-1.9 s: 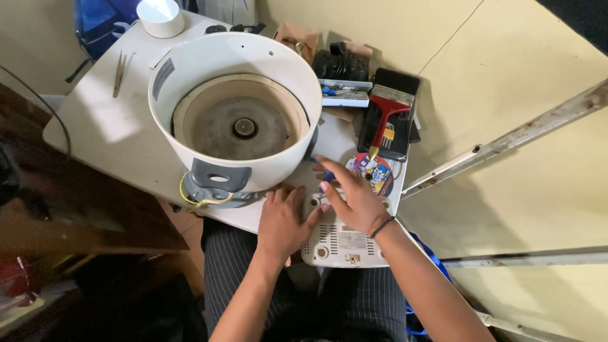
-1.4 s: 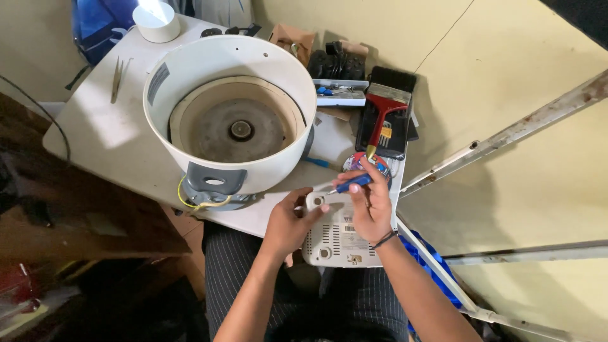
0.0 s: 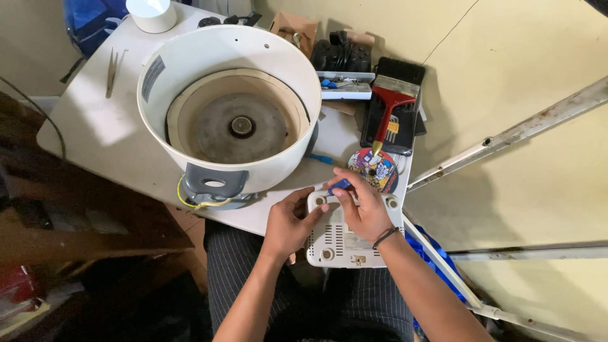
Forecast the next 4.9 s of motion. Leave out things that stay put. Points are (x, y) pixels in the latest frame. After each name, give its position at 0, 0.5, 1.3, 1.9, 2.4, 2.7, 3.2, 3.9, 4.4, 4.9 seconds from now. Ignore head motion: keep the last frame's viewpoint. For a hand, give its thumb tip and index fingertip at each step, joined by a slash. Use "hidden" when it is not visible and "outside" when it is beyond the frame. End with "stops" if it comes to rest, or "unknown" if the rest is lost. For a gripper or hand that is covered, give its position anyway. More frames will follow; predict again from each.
blue-handled screwdriver: (338, 187) (338, 187) (337, 187) (336, 188) (325, 190) (327, 190) (330, 188) hidden hidden hidden
right hand: (339, 190)/(336, 167) (342, 189)/(336, 167) (340, 191)/(335, 168) (339, 190)/(332, 169) (321, 194)/(314, 177) (328, 190)/(315, 173) (328, 190)/(321, 179) (322, 192)/(321, 181) (329, 190)/(337, 192) (340, 192)/(350, 200)

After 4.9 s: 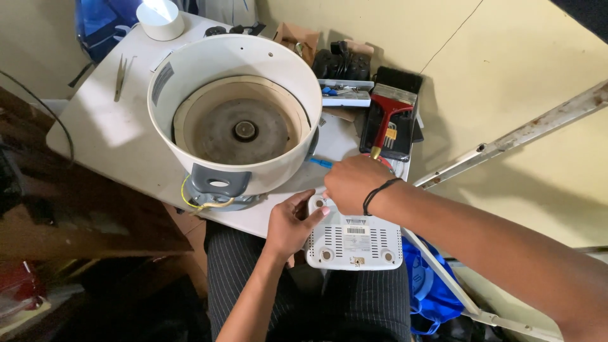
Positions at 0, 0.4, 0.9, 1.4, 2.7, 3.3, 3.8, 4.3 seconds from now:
right hand: (340, 194)/(349, 202) (339, 197)/(334, 185) (332, 190)/(340, 198) (331, 195)/(349, 201) (346, 197)/(351, 205) (330, 200)/(336, 202) (334, 188)/(335, 192) (338, 196)/(345, 203)

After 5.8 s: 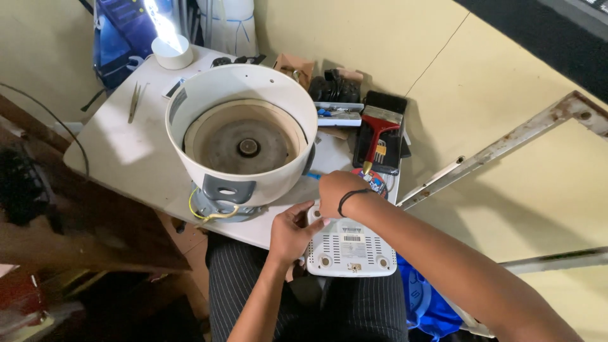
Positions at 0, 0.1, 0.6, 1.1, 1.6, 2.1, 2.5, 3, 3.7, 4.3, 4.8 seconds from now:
right hand: (326, 207)/(335, 209) (335, 211)/(341, 211) (337, 198)/(342, 205) (337, 207)/(341, 211) (321, 213)/(324, 207) (332, 202)/(336, 203) (334, 201)/(330, 200) (335, 201)/(341, 208) (331, 209)/(339, 209) (332, 220)/(334, 210) (337, 205)/(340, 210)

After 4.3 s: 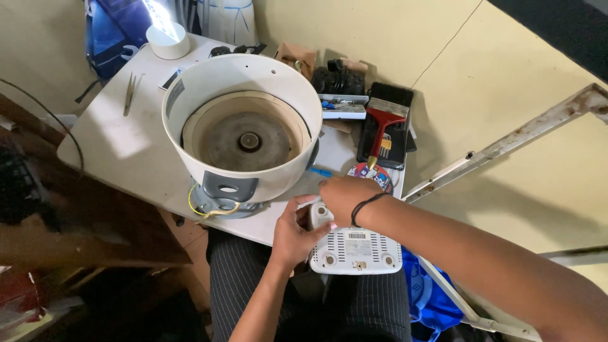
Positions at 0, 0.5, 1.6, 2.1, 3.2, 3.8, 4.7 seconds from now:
right hand: (336, 216)/(337, 207) (341, 201)/(344, 206) (330, 203)/(332, 202) (330, 209)/(334, 204) (335, 201)/(346, 207) (327, 203)/(336, 205) (327, 198)/(335, 204)

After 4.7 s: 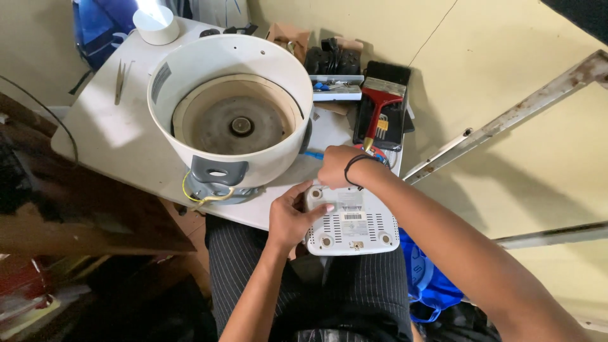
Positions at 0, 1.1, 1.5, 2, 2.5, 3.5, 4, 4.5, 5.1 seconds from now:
white vented plastic device: (351, 219) (355, 219) (356, 221) (350, 223) (338, 215) (341, 212) (340, 212) (338, 210) (331, 210)
blue-handled screwdriver: hidden (423, 207) (434, 207) (419, 201) (388, 196) (320, 116) (322, 112) (366, 116) (396, 188)
left hand: (329, 210)/(311, 185) (333, 218)/(321, 193) (324, 206)/(311, 181) (318, 205)/(309, 188) (317, 205)/(297, 177) (309, 200)/(306, 191) (309, 198)/(306, 194) (302, 212)/(316, 195) (324, 241)/(304, 214)
right hand: (324, 181)/(332, 188) (396, 209)/(410, 217) (398, 213)/(421, 220) (389, 202)/(410, 216) (366, 196)/(385, 210) (323, 120)/(317, 112) (323, 117)/(324, 115) (346, 125)/(359, 127) (371, 187)/(384, 197)

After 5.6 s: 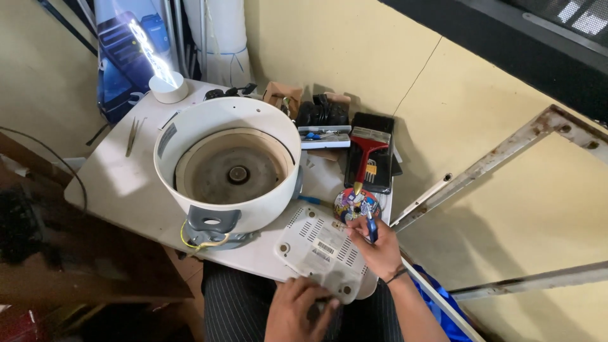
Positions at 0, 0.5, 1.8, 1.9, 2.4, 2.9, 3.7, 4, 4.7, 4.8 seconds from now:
white vented plastic device: (323, 253) (324, 253) (320, 271) stops
blue-handled screwdriver: (371, 226) (380, 227) (377, 224) (371, 222) (347, 234) (358, 235) (365, 220) (374, 220) (379, 218) (371, 216)
left hand: (335, 299)/(329, 290) (301, 264)/(283, 232) (350, 259)/(326, 230) (351, 261)/(329, 232) (353, 259)/(328, 233) stops
right hand: (351, 229)/(368, 236) (356, 226)/(369, 234) (359, 231)/(375, 233) (359, 231)/(367, 228) (357, 235)/(345, 223) (356, 238)/(353, 232) (350, 233)/(365, 231) (360, 225)/(369, 226) (383, 219)/(377, 213) (377, 217)/(370, 211)

